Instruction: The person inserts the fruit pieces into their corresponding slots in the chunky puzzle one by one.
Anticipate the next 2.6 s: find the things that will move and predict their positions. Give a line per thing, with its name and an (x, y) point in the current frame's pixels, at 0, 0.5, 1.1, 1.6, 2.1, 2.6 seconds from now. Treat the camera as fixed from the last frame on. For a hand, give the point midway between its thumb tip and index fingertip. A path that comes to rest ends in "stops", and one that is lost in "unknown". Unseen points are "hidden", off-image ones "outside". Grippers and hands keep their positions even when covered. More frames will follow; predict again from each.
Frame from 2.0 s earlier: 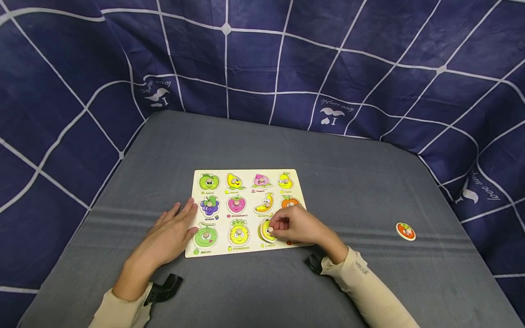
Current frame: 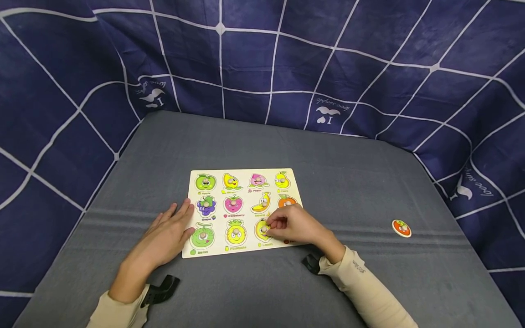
right hand: (263, 235) (275, 231) (294, 229) (313, 224) (335, 219) (355, 218)

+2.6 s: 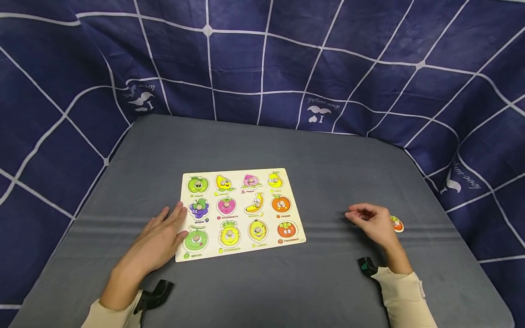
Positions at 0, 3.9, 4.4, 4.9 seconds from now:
orange-red persimmon puzzle piece: (396, 223) (385, 222) (381, 221) (371, 221)
right hand: (348, 215) (391, 226) (387, 225) (376, 225)

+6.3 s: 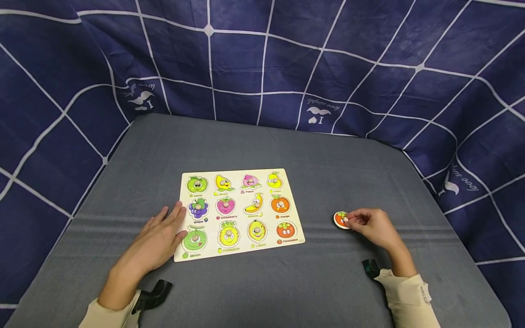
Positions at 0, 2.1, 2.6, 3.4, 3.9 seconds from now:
orange-red persimmon puzzle piece: (343, 220) (303, 223) (289, 227) stops
right hand: (346, 225) (305, 227) (291, 232) (287, 235) (286, 236)

